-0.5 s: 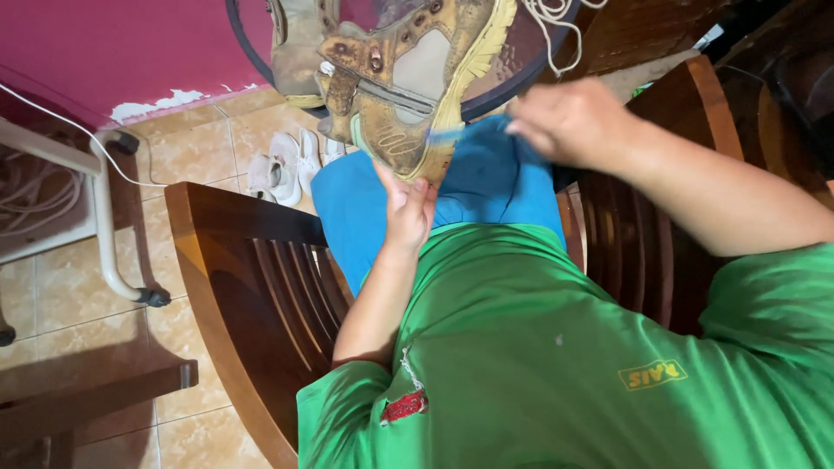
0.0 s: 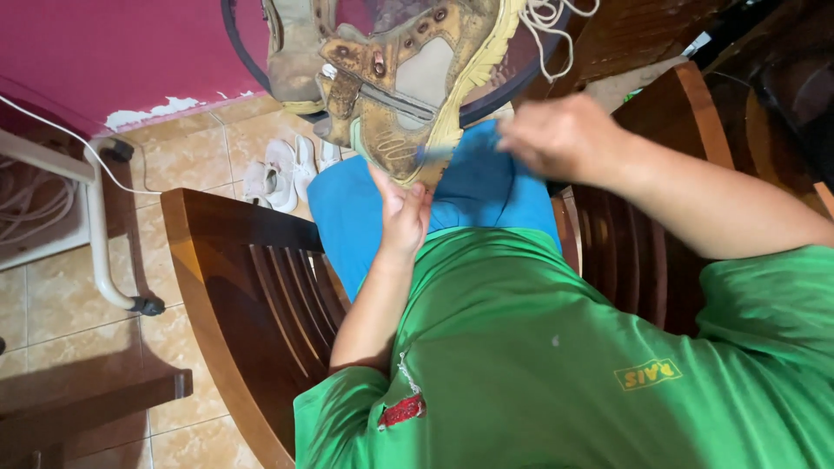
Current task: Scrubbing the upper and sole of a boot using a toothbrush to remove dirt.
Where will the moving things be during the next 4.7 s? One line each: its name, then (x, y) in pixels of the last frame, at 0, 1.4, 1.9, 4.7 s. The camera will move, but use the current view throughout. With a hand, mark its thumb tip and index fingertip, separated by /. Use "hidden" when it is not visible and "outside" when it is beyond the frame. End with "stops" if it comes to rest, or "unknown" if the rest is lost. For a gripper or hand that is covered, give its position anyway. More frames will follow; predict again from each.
worn tan work boot with yellow sole: (420, 78) (420, 88) (502, 118) outside
blue toothbrush: (469, 147) (522, 43) (598, 21) hidden
left hand: (418, 182)/(375, 147) (422, 183)/(371, 154) (411, 194)/(404, 139) (428, 150)/(418, 114)
right hand: (503, 139)/(505, 128) (557, 54)/(557, 44) (627, 6)/(560, 39) outside

